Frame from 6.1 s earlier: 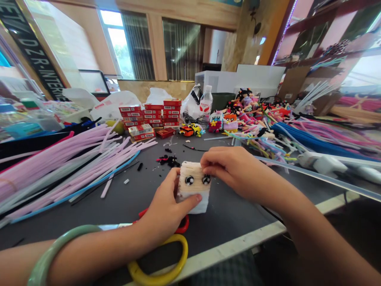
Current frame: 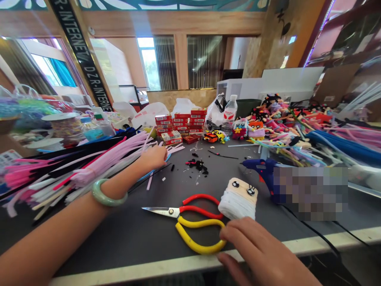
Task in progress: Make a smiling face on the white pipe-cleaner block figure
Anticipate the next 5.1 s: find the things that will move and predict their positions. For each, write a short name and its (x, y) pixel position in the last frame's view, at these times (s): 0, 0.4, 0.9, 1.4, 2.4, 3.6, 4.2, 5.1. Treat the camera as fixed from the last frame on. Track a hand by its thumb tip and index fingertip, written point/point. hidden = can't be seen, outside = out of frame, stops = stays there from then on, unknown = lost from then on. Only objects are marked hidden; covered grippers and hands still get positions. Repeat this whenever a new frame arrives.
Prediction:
red and yellow scissors: (189, 219) (189, 218) (189, 219) (211, 225) (223, 220) (218, 228) (222, 223) (229, 217)
long black pipe cleaner: (145, 179) (144, 178) hidden hidden (149, 204) (157, 186) (166, 188) (166, 188)
left hand: (172, 160)/(171, 156) (171, 168)/(170, 164) (170, 154)/(166, 156) (171, 156)/(175, 150) (189, 184)/(202, 171) (165, 173)/(172, 168) (184, 172)/(188, 170) (188, 173)/(195, 168)

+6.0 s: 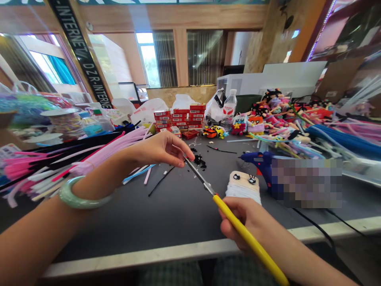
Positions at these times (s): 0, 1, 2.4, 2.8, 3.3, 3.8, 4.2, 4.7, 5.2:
left hand: (185, 168)/(192, 164) (180, 157)/(184, 152) (182, 158)/(184, 153) (184, 156)/(188, 148) (183, 157)/(186, 150) (182, 160)/(187, 153) (186, 162)/(186, 150) (189, 165)/(184, 152) (187, 166)/(192, 162)
right hand: (204, 229)/(226, 227) (208, 223)/(226, 224) (203, 236)/(224, 230) (202, 232)/(223, 230) (202, 231)/(224, 228) (209, 218)/(223, 222) (208, 237)/(221, 224) (207, 241)/(220, 226) (208, 231)/(221, 227)

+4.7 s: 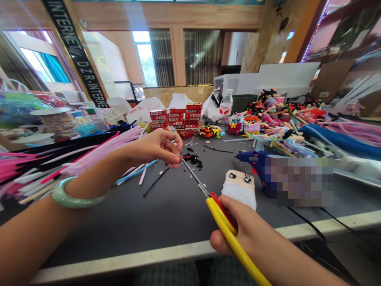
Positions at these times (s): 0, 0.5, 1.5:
left hand: (183, 165)/(179, 152) (181, 166)/(186, 162) (183, 169)/(183, 163)
right hand: (200, 242)/(214, 226) (201, 231)/(215, 227) (199, 241)/(219, 226)

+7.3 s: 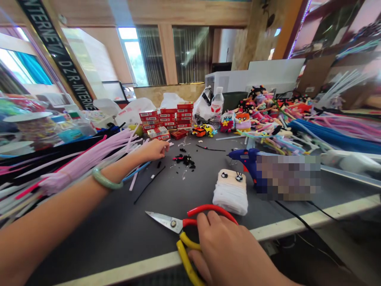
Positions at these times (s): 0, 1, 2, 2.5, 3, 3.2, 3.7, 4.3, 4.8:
left hand: (168, 155)/(169, 151) (194, 171)/(196, 171) (194, 180)/(197, 181) (195, 180)/(198, 181) (199, 181)/(200, 181) (207, 185)/(205, 182) (217, 194)/(208, 187) (237, 228)/(223, 208) (239, 224)/(219, 204)
right hand: (203, 240)/(198, 233) (271, 165)/(282, 166) (259, 162)/(264, 159) (259, 163)/(263, 159) (274, 164)/(279, 158) (287, 172)/(305, 184) (279, 186)/(300, 196) (233, 219)/(226, 218) (231, 213)/(223, 216)

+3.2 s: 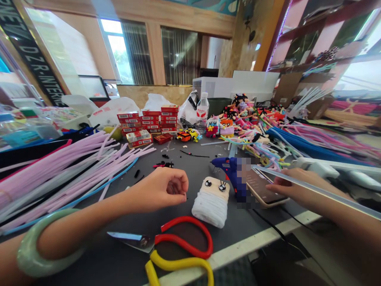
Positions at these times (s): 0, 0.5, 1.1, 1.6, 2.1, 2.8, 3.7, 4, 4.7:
white pipe-cleaner block figure: (211, 202) (211, 202) (211, 202) (211, 202) (211, 202) (211, 202) (217, 200) (214, 196) (200, 187)
small black pipe-cleaner snippet: hidden hidden (206, 242) (207, 238) (207, 243) (212, 239) hidden hidden (235, 215)
left hand: (187, 201)/(184, 197) (195, 213)/(187, 205) (214, 257)/(200, 232) (216, 253)/(197, 226) (221, 261)/(200, 225) (224, 256)/(202, 229) (242, 224)/(212, 175) (221, 215)/(210, 177) (199, 193)/(187, 177)
right hand: (265, 181)/(281, 192) (258, 196)/(277, 206) (212, 243)/(203, 243) (209, 236)/(200, 241) (209, 240)/(208, 257) (216, 237)/(212, 250) (242, 213)/(239, 223) (245, 215)/(235, 221) (239, 189)/(247, 191)

